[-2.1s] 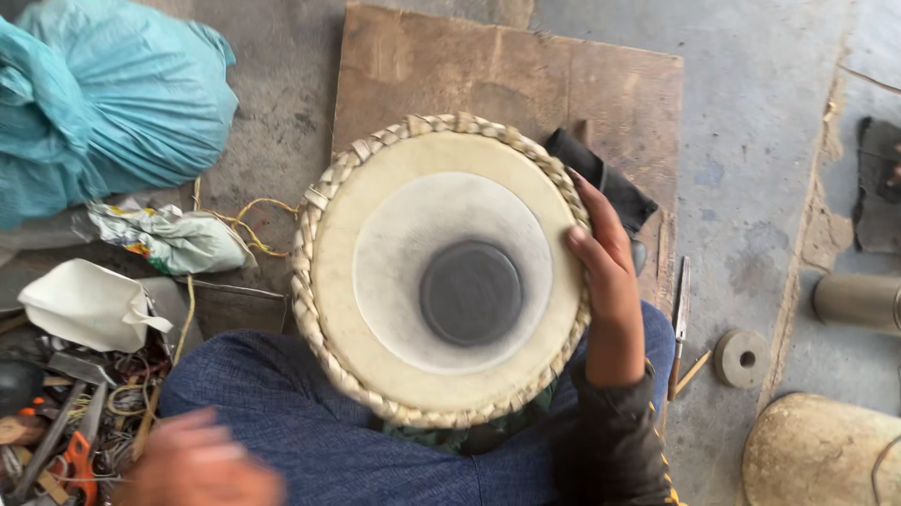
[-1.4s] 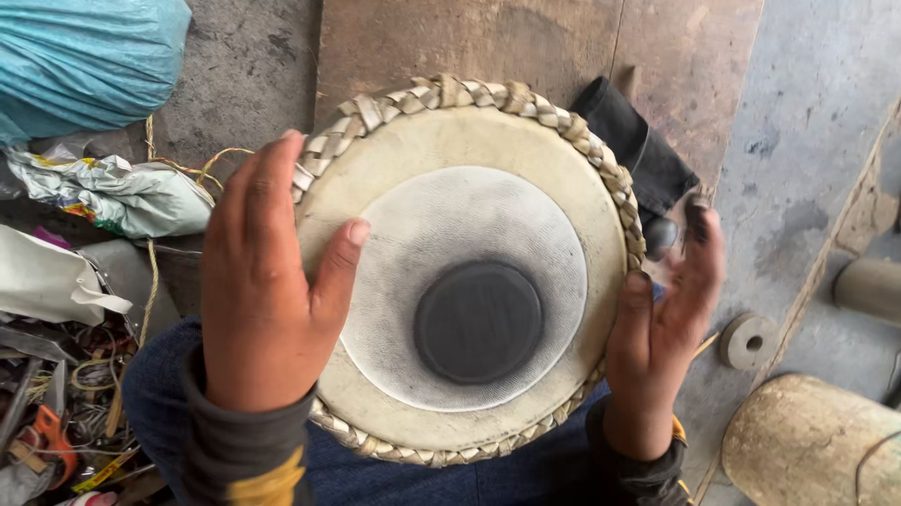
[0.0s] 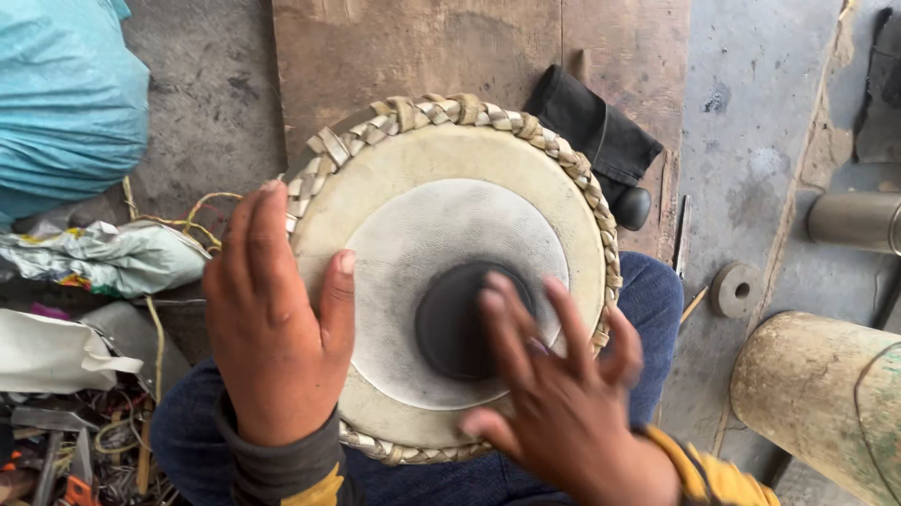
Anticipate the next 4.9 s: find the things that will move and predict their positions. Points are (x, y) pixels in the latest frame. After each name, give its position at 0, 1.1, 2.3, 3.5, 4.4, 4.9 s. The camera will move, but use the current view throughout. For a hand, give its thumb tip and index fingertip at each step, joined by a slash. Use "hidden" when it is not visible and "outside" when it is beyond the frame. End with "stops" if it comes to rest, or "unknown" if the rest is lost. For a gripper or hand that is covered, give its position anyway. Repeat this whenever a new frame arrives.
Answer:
tabla drum with braided rim: (443, 278) (451, 286) (446, 283) (453, 282) (467, 389) (467, 389)
left hand: (350, 250)/(277, 181) (357, 256)/(288, 193) (390, 263)/(314, 211) (518, 245)/(479, 150) outside/(469, 422) outside
right hand: (438, 436)/(480, 304) (449, 485)/(486, 347) outside/(552, 453) (566, 364)/(608, 305) outside outside

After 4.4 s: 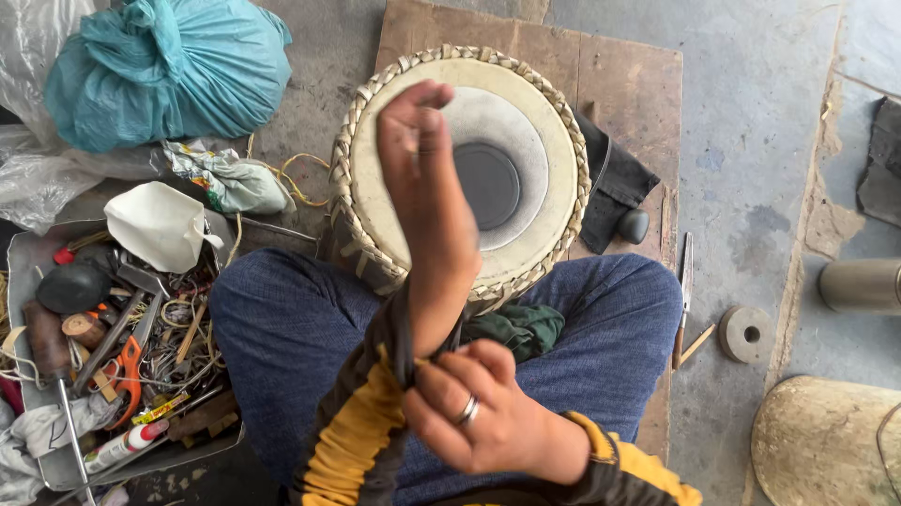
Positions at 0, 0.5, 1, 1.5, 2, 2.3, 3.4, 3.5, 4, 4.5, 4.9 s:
tabla drum with braided rim: (459, 179) (459, 179) (459, 179) (459, 179) (459, 179) (459, 179) (459, 192) (454, 199) (447, 191) (448, 200) (440, 185)
left hand: (419, 118)/(438, 98) (498, 230)/(482, 185) (610, 166)/(598, 164) (346, 109)/(417, 115) (312, 121)/(404, 141) (337, 177)/(433, 201) (510, 137)/(504, 71) (504, 115)/(490, 48) (480, 101)/(465, 26) (499, 148)/(496, 81) (398, 132)/(362, 61)
right hand: (435, 410)/(427, 397) (442, 432)/(445, 420) (410, 376)/(423, 360) (506, 362)/(495, 344) (451, 386)/(437, 367) (480, 354)/(477, 354) (571, 247)/(581, 203) (565, 251)/(578, 197) (587, 215)/(583, 172) (576, 235)/(579, 183) (563, 209)/(574, 161)

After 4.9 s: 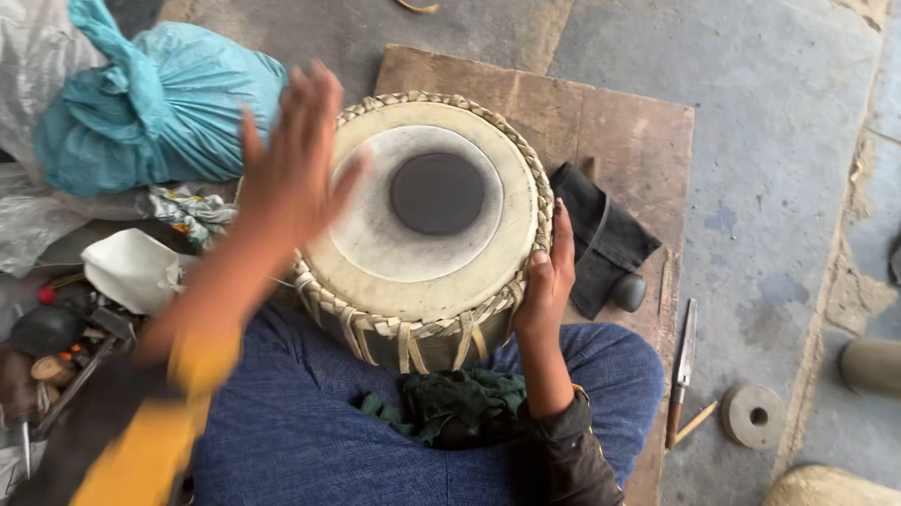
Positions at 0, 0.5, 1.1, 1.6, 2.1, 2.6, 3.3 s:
tabla drum with braided rim: (415, 222) (424, 237) (428, 230) (439, 234) (431, 225) (438, 212) (437, 199)
left hand: (370, 170)/(339, 99) (406, 340)/(391, 216) (439, 347)/(430, 233) (490, 249)/(487, 175) (495, 284)/(473, 197) (492, 256)/(466, 179) (482, 389)/(462, 291)
right hand: (536, 256)/(555, 205) (545, 264)/(560, 212) (549, 262)/(562, 211) (567, 290)/(577, 228) (539, 317)/(567, 264) (545, 323)/(574, 270) (544, 323)/(570, 266)

